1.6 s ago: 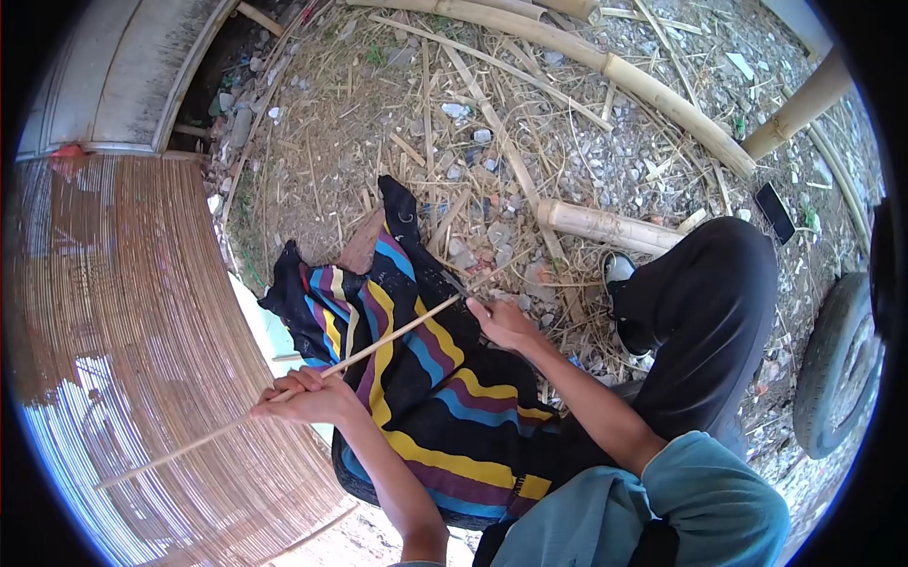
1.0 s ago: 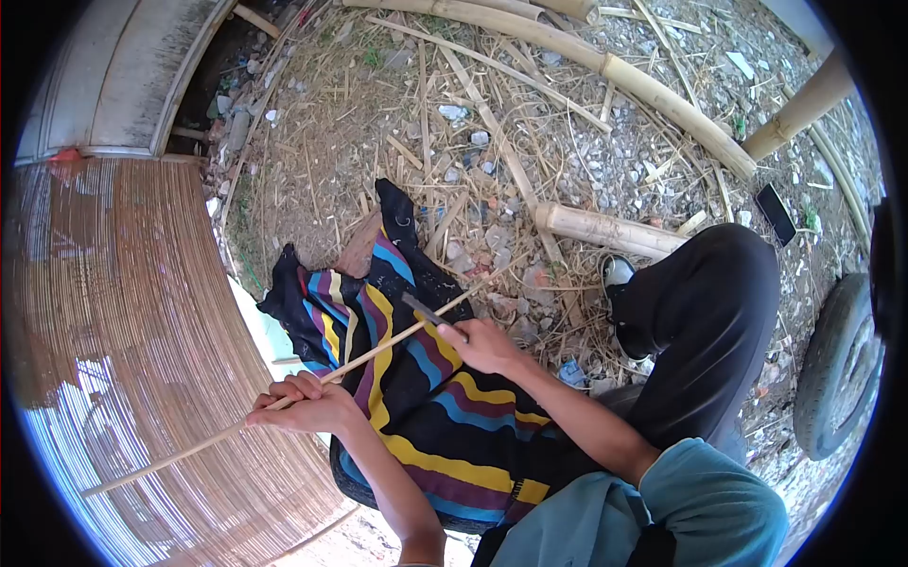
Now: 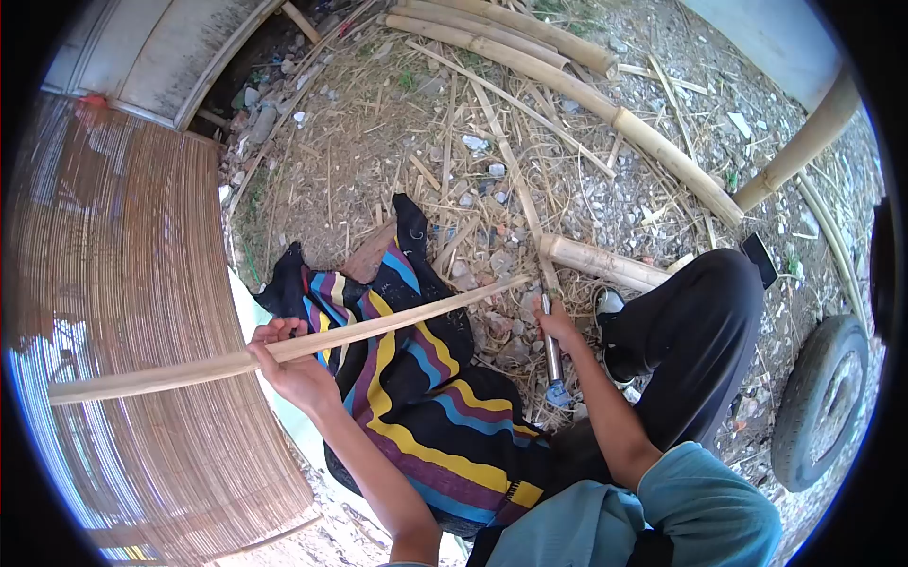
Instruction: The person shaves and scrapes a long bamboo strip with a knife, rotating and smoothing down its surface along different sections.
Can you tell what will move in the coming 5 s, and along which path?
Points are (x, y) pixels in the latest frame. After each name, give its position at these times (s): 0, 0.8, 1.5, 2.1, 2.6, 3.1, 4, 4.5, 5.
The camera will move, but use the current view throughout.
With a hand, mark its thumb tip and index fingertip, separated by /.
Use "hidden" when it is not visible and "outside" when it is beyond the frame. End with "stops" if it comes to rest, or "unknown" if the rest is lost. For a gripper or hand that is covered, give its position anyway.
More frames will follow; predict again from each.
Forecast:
long bamboo strip: (305, 344) (245, 391) (255, 400) (263, 406) (286, 398) (299, 391) (276, 383) (281, 387) (287, 388)
knife with metal handle: (548, 315) (367, 374) (431, 351) (489, 320) (491, 325) (404, 349) (463, 320) (479, 327) (500, 326)
left hand: (244, 338)/(266, 320) (212, 401)/(255, 378) (217, 413)/(263, 391) (224, 432)/(268, 405) (222, 431)/(266, 406) (220, 427)/(265, 402) (213, 410)/(258, 387) (217, 419)/(261, 394) (216, 422)/(263, 401)
right hand: (533, 305)/(541, 305) (385, 406)/(385, 369) (444, 376)/(461, 365) (491, 337)/(503, 330) (490, 338)/(502, 332) (425, 368)/(440, 353) (467, 334)/(477, 337) (481, 339)/(493, 334) (494, 330)/(505, 330)

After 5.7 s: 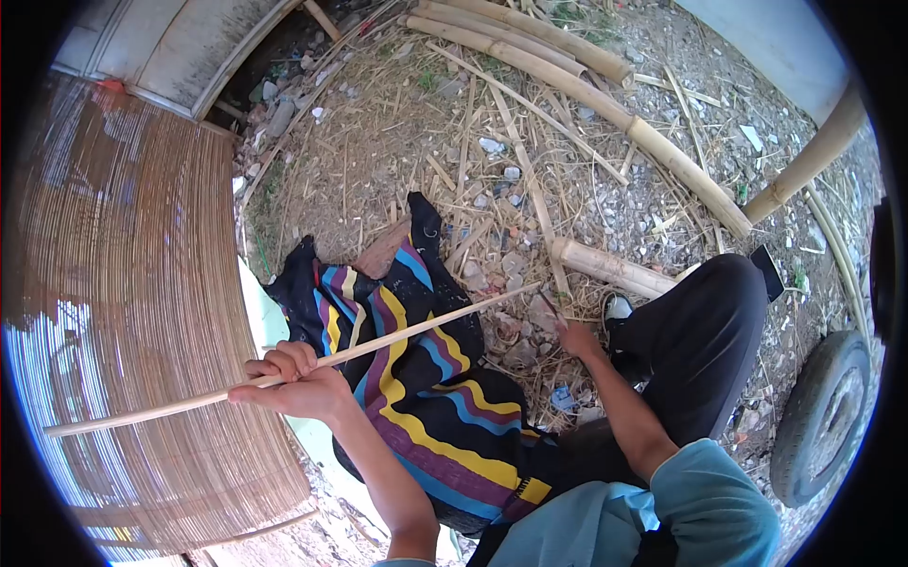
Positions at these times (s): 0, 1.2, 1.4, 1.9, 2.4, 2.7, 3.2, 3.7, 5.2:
long bamboo strip: (306, 367) (270, 384) (277, 381) (300, 370) (308, 357) (289, 352) (271, 371) (288, 367) (308, 157)
knife with metal handle: (558, 318) (505, 317) (459, 328) (450, 336) (462, 318) (499, 310) (516, 304) (571, 320) (533, 226)
left hand: (224, 396)/(274, 373) (236, 396)/(282, 377) (233, 393)/(280, 377) (229, 388)/(276, 370) (224, 381)/(271, 364) (225, 364)/(266, 355) (232, 374)/(279, 362) (233, 377)/(278, 361) (329, 221)/(326, 203)
right hand: (552, 318)/(561, 324) (500, 330)/(513, 328) (465, 347)/(479, 342) (459, 356)/(472, 349) (479, 334)/(493, 328) (505, 327)/(519, 324) (519, 312)/(532, 308) (560, 315)/(573, 314) (548, 256)/(548, 255)

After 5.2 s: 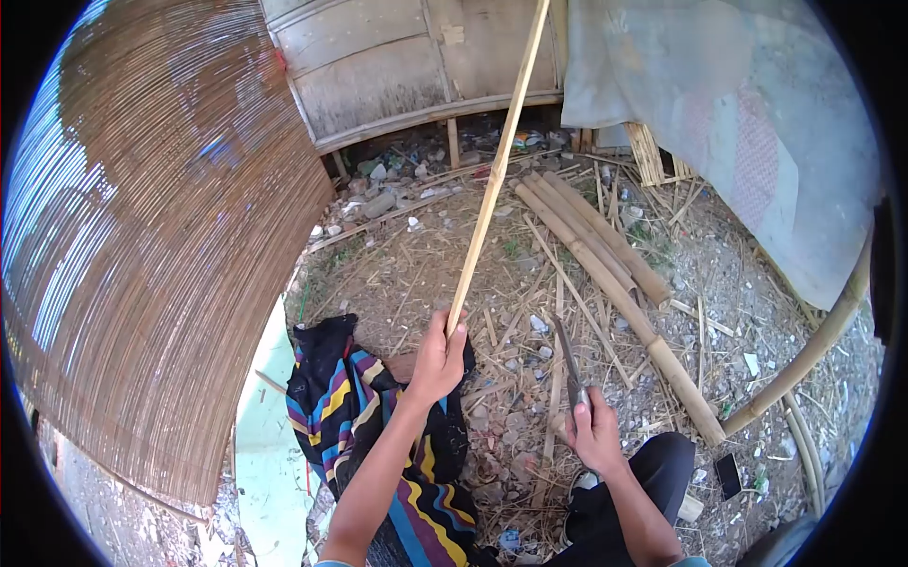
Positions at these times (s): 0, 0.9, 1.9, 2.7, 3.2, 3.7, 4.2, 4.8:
long bamboo strip: (468, 276) (418, 301) (500, 324) (515, 317) (534, 302) (589, 290) (636, 286) (522, 353)
knife with metal handle: (573, 380) (562, 337) (495, 362) (525, 354) (540, 355) (604, 310) (653, 311) (570, 324)
left hand: (461, 322)/(460, 309) (433, 328)/(450, 333) (493, 361)/(504, 377) (500, 364)/(508, 378) (521, 377)/(526, 385) (552, 425)/(545, 417) (532, 375)/(511, 329) (470, 418)/(456, 425)
right hand: (576, 398)/(573, 401) (557, 352)/(568, 344) (503, 386)/(526, 352) (504, 373)/(534, 348) (522, 368)/(539, 367) (573, 318)/(583, 328) (614, 296)/(616, 308) (541, 333)/(544, 349)

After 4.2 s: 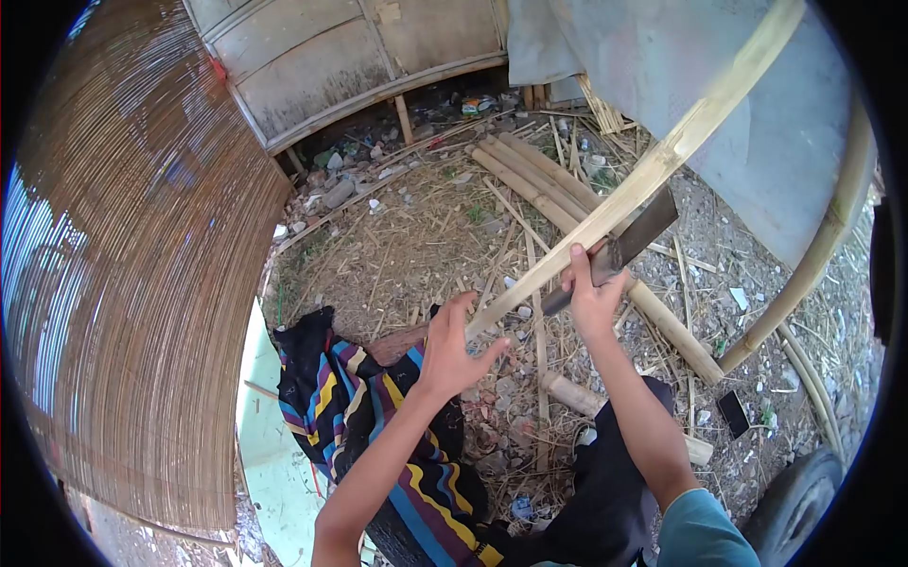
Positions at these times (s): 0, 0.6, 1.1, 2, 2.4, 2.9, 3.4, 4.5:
long bamboo strip: (596, 227) (485, 315) (417, 381) (442, 379) (408, 375) (448, 374) (448, 365) (447, 342)
knife with metal handle: (619, 251) (532, 277) (443, 408) (454, 334) (455, 387) (452, 404) (453, 416) (462, 345)
left hand: (501, 337)/(470, 293) (442, 391)/(430, 401) (423, 407)/(430, 414) (440, 421)/(448, 426) (415, 405)/(413, 405) (451, 404)/(456, 413) (453, 410)/(461, 408) (453, 404)/(449, 419)
right hand: (573, 241)/(578, 254) (502, 291)/(508, 308) (450, 418)/(476, 411) (460, 347)/(489, 340) (465, 397)/(491, 375) (462, 411)/(488, 387) (466, 424)/(487, 395) (467, 358)/(493, 346)

